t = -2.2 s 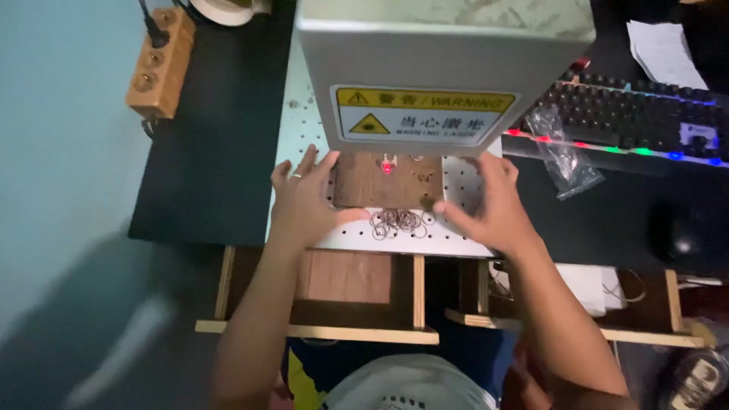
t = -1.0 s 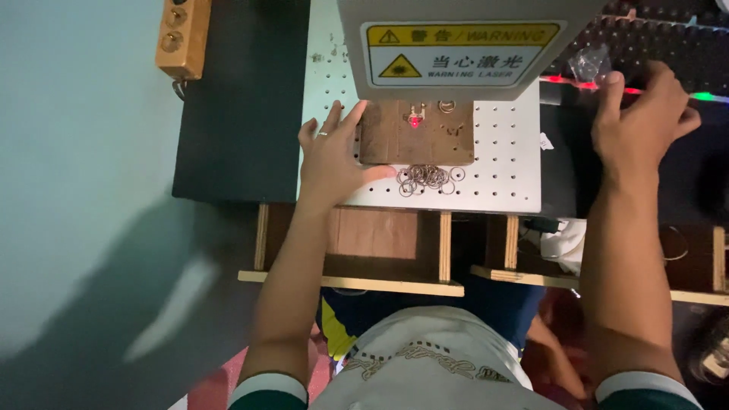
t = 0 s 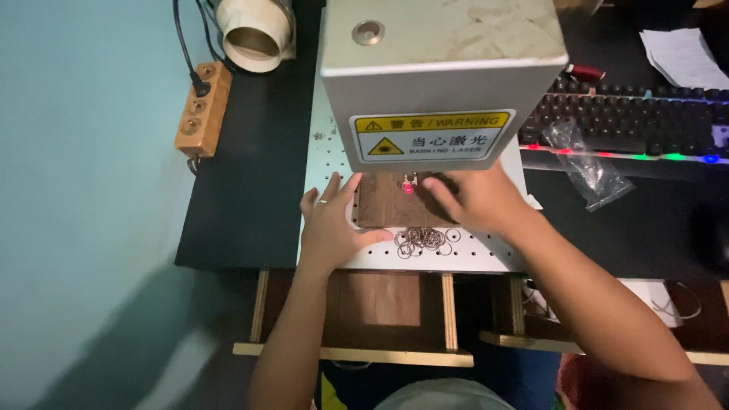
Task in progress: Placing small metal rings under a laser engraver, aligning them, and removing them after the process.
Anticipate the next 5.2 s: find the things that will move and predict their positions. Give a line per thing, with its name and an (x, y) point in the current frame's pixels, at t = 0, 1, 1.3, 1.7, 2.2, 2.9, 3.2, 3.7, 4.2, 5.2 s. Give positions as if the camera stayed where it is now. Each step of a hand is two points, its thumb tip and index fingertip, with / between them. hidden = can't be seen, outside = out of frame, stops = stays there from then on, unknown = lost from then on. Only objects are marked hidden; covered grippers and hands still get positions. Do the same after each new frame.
small metal ring: (409, 184) (449, 256) (457, 278) (476, 298) (481, 308) (486, 322) (472, 299) (449, 177) (435, 181) (435, 181)
small metal ring: (453, 236) (453, 236) (453, 236) (453, 236) (453, 236) (453, 236) (453, 236) (453, 236) (453, 236) (454, 220)
left hand: (392, 240)/(356, 174) (439, 261)/(438, 258) (448, 278)/(445, 272) (467, 296)/(462, 290) (472, 307)/(465, 297) (476, 318)/(471, 313) (466, 302)/(466, 293) (348, 194)/(347, 191) (348, 196)/(346, 193) (348, 199)/(347, 197)
right hand: (427, 179)/(435, 183) (462, 262)/(462, 257) (466, 280)/(480, 262) (501, 300)/(567, 285) (500, 301)/(569, 287) (505, 318)/(574, 297) (492, 304)/(512, 282) (461, 177)/(457, 171) (469, 231)/(462, 229) (460, 220)/(457, 223)

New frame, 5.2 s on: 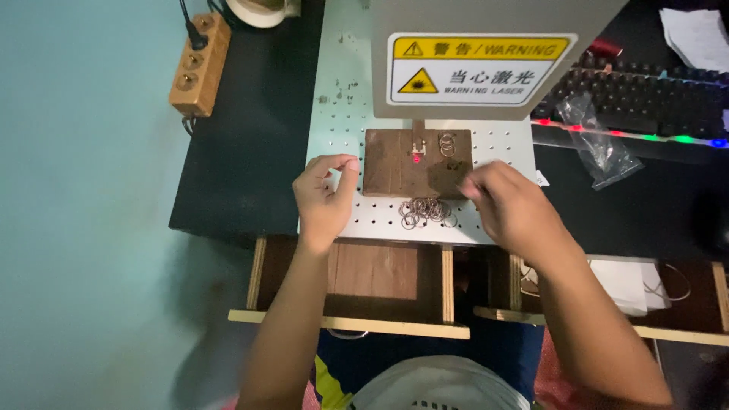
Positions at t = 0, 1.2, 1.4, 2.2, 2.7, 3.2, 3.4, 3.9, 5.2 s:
small metal ring: (464, 189) (418, 152) stops
left hand: (356, 163)/(355, 161) (406, 156)/(408, 148) (408, 155)/(410, 149) (406, 155)/(409, 151) (407, 157)/(409, 152) (406, 155)/(409, 152) (407, 154)/(408, 151) (410, 155)/(412, 152) (396, 152)/(388, 140)
right hand: (469, 189)/(467, 191) (433, 155)/(431, 145) (432, 157)/(429, 148) (431, 160)/(429, 152) (430, 160)/(426, 152) (431, 158)/(426, 151) (429, 158)/(426, 151) (430, 158)/(426, 152) (451, 151)/(455, 146)

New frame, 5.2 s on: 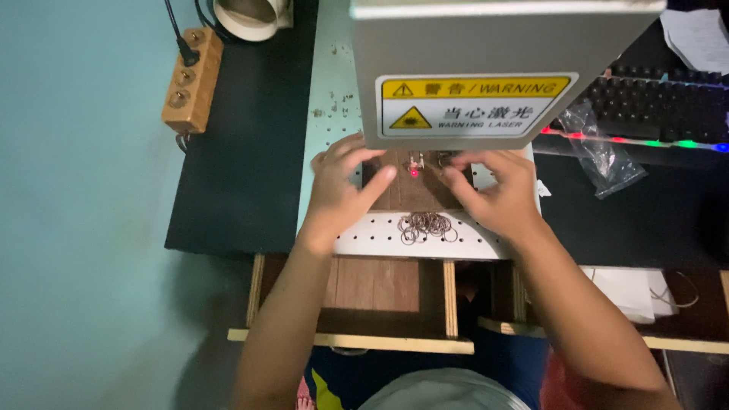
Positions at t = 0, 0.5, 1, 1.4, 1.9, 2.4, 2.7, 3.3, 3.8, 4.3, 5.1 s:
left hand: (391, 171)/(383, 158) (388, 221)/(359, 161) stops
right hand: (448, 169)/(452, 164) (461, 225)/(479, 165) (459, 221)/(476, 169) (458, 222)/(478, 167) (459, 220)/(479, 163) (462, 221)/(479, 162) (461, 223)/(480, 165) (460, 224)/(481, 164) (470, 218)/(492, 163) (591, 135)/(635, 115) (593, 135)/(632, 123)

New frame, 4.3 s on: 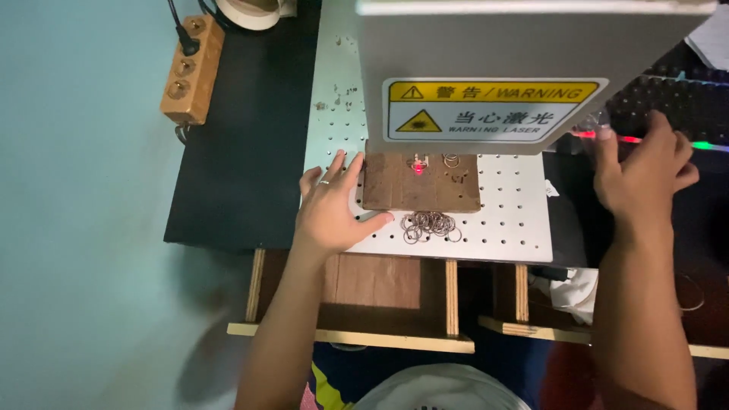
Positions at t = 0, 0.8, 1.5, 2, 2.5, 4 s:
small metal ring: (418, 164) (418, 164) (418, 164) (418, 164) (418, 164) (507, 322)
left hand: (391, 215)/(360, 154) (391, 215)/(358, 155) (391, 216)/(360, 154) (392, 216)/(361, 157) (391, 217)/(359, 155) (491, 316)/(496, 302)
right hand: (604, 135)/(651, 115) (606, 135)/(647, 123) (608, 134)/(645, 125) (610, 135)/(647, 126) (629, 126)/(656, 108) (517, 323)/(590, 304)

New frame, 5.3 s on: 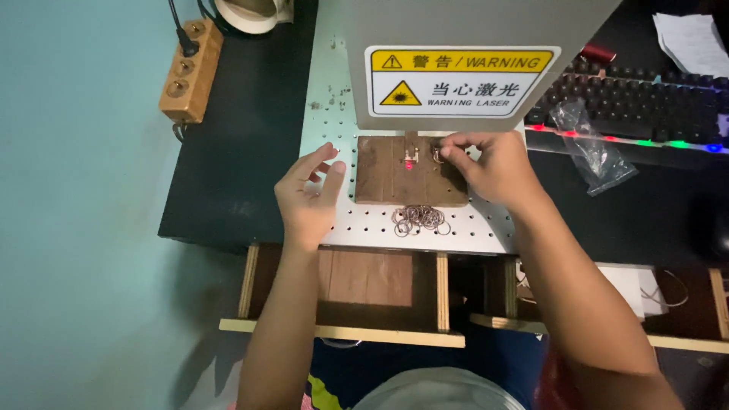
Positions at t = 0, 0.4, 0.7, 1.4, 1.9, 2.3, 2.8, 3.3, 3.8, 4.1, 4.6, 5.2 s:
small metal ring: (443, 228) (443, 228) (444, 230) (432, 213) (413, 168) stops
left hand: (344, 163)/(330, 147) (349, 170)/(334, 150) (339, 168)/(325, 147) (423, 211)/(427, 209) (405, 177)/(405, 167) (396, 167)/(398, 158) (400, 160)/(397, 146) (403, 157)/(394, 160) (403, 155)/(394, 158) (400, 155)/(392, 155) (403, 154)/(395, 155) (402, 156)/(392, 148)
right hand: (453, 157)/(450, 154) (455, 229)/(454, 221) (449, 229)/(452, 218) (437, 205)/(437, 204) (423, 169)/(423, 167) (426, 163)/(420, 160) (421, 163)/(426, 158) (420, 162)/(428, 171) (421, 162)/(431, 172) (423, 162)/(432, 171) (421, 164)/(432, 175) (418, 160)/(426, 157)

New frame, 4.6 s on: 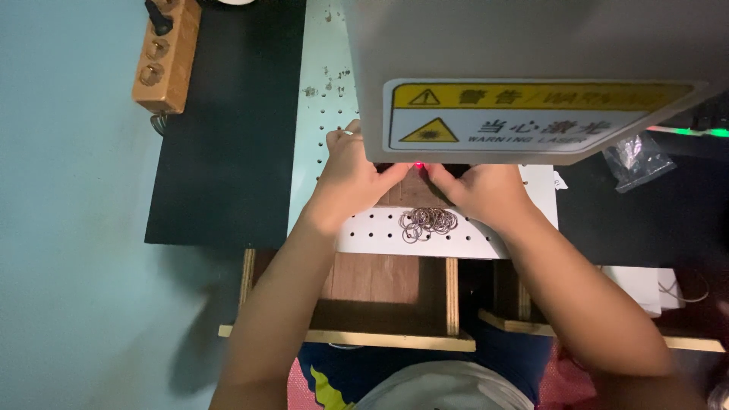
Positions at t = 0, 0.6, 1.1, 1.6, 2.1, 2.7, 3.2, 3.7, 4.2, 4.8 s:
left hand: (413, 154)/(403, 154) (411, 157)/(400, 147) (415, 158)/(393, 130) (388, 231)/(346, 150) (381, 213)/(356, 165) (377, 212)/(362, 154) (375, 211)/(362, 157) (377, 213)/(357, 159) (380, 214)/(351, 152) (382, 216)/(355, 152)
right hand: (432, 161)/(443, 173) (429, 160)/(438, 155) (423, 161)/(436, 151) (473, 203)/(488, 165) (487, 226)/(502, 190) (481, 221)/(500, 179) (478, 223)/(501, 171) (481, 228)/(502, 172) (481, 228)/(504, 167) (661, 133)/(664, 128)

